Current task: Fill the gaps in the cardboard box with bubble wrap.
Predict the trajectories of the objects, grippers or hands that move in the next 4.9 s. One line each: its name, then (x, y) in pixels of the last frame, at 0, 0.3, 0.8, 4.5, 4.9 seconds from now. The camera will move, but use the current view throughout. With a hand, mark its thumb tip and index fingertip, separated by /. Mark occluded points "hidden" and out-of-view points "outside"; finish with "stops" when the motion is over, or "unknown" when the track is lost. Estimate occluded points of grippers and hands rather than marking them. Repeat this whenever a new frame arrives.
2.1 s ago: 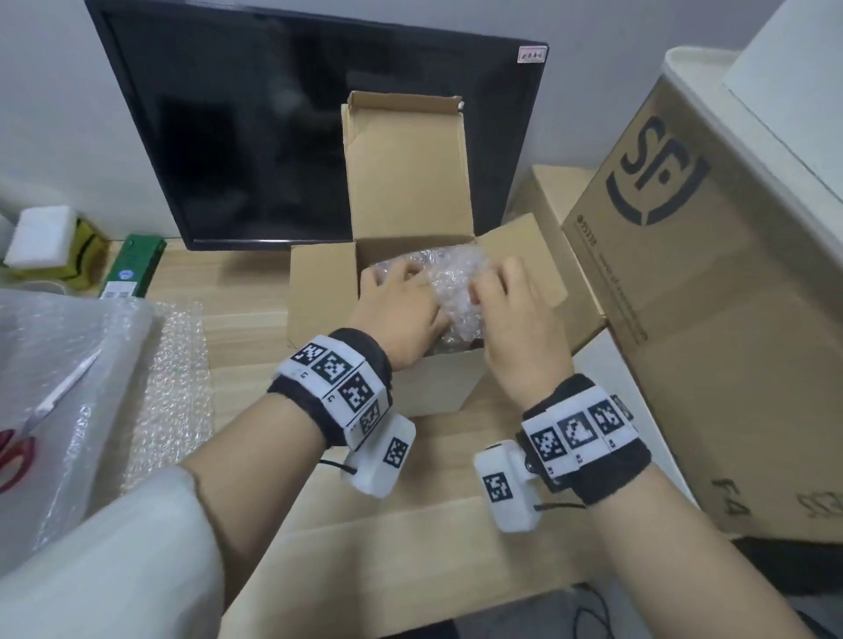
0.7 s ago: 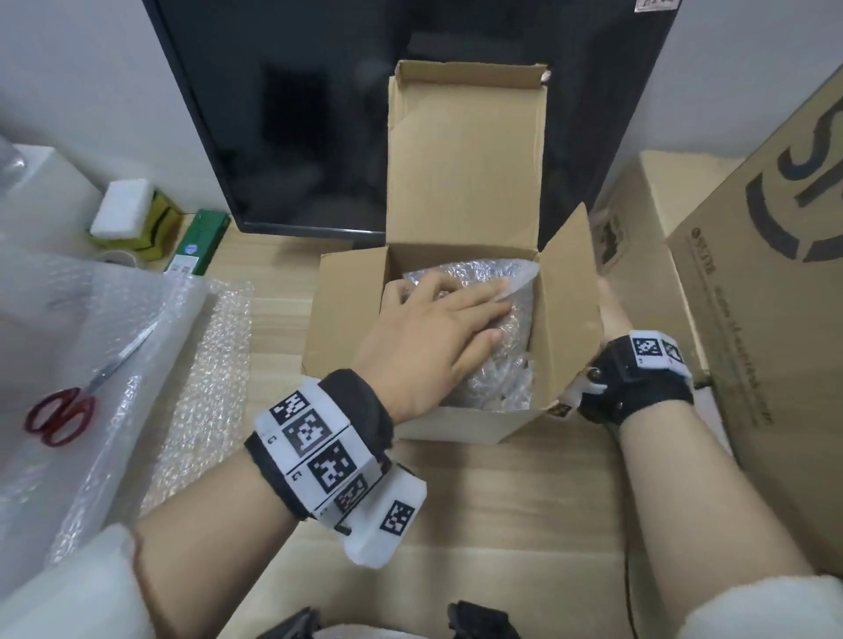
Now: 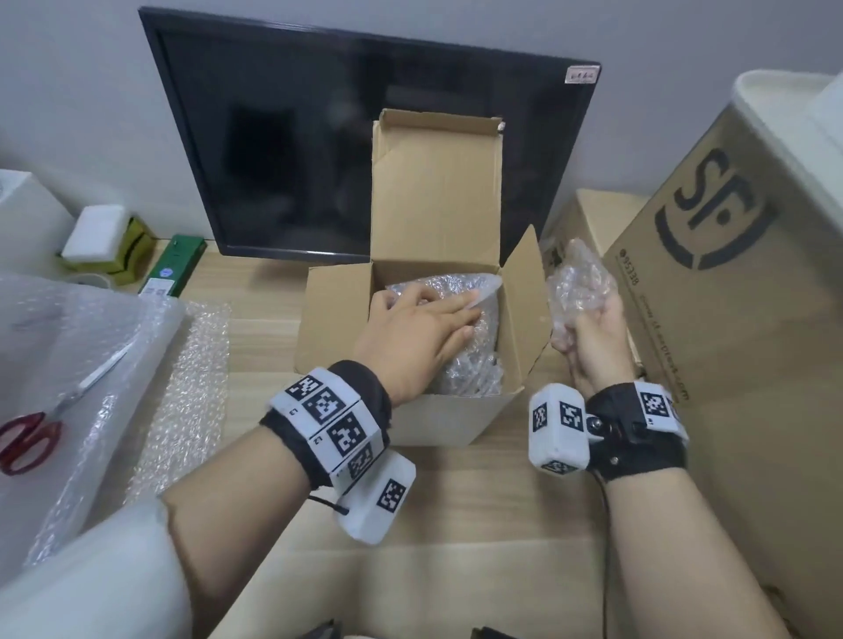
small piece of bubble wrap: (580, 283) (558, 190) (367, 253) hidden hidden
small piece of bubble wrap: hidden hidden hidden (525, 299) (618, 249)
left hand: (472, 326)/(486, 313) (472, 327)/(483, 318) (458, 343)/(463, 325) (465, 312)/(474, 298) (466, 313)/(474, 309)
right hand: (569, 324)/(576, 280) (522, 237)/(505, 226) (390, 274)/(386, 278) (539, 299)/(535, 301) (609, 244)/(638, 209)

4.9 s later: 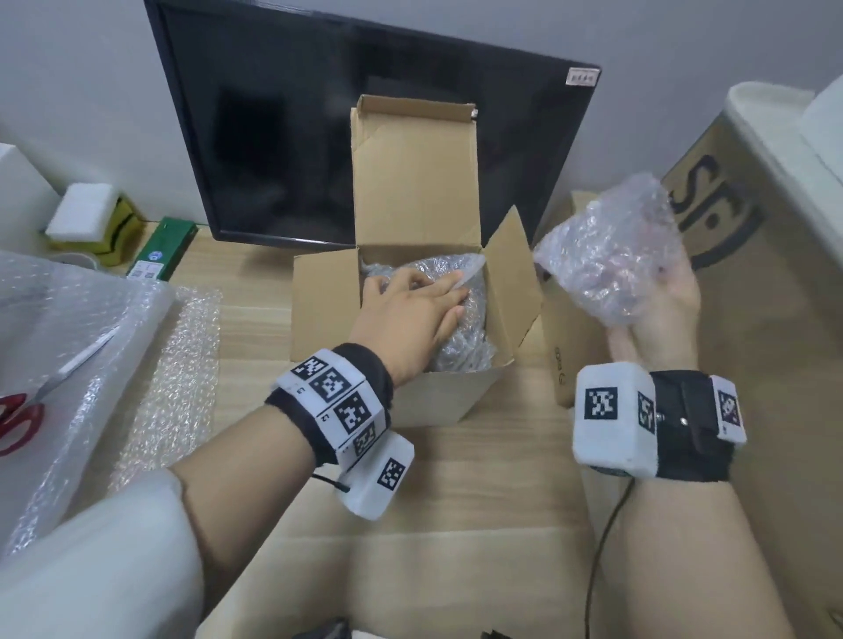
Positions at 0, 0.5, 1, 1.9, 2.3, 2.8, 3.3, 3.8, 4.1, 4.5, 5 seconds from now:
small cardboard box with white outside: (424, 329) (424, 329) (424, 329) (424, 329) (424, 329) (424, 329) (424, 329) (402, 328) (409, 325) (414, 315) (409, 331)
small piece of bubble wrap: (613, 248) (375, 220) (466, 288) (478, 243) (464, 274) (459, 261) hidden hidden hidden hidden hidden
left hand: (463, 305)/(470, 302) (447, 311)/(449, 311) (455, 312)/(455, 313) (461, 308)/(470, 313) (459, 316)/(473, 316) (456, 311)/(454, 315) (458, 310)/(457, 315) (427, 300)/(436, 297) (433, 298)/(447, 304) (433, 291)/(444, 299) (443, 328)/(441, 303)
right hand: (605, 241)/(633, 209) (353, 211)/(414, 170) (502, 296)/(472, 278) (499, 256)/(489, 231) (496, 276)/(479, 266) (457, 282)/(464, 289) (450, 272)/(468, 281) (545, 280)/(538, 273) (492, 321)/(507, 297) unknown

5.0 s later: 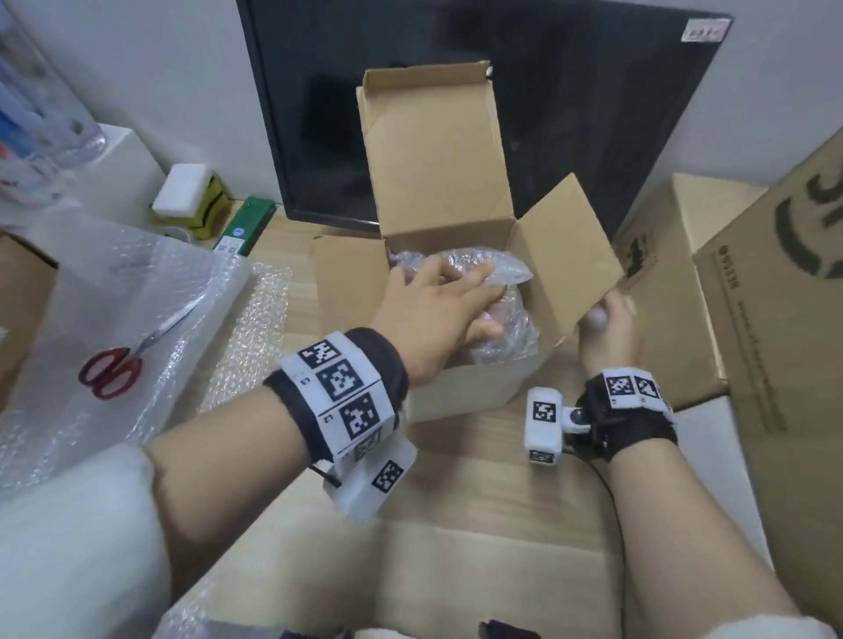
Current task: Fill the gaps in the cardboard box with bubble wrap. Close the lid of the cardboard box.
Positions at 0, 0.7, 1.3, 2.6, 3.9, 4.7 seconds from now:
small cardboard box with white outside: (464, 323) (446, 326) (445, 328) (443, 321) (442, 336) (474, 332)
left hand: (499, 324)/(500, 296) (476, 298)/(506, 284) (461, 311)/(507, 284) (474, 328)/(460, 271) (423, 371)/(410, 256) (435, 369)/(444, 341)
right hand: (593, 322)/(582, 311) (386, 387)/(422, 366) (385, 389)/(431, 395) (468, 326)/(460, 300) (489, 365)/(473, 309) (501, 380)/(502, 327)

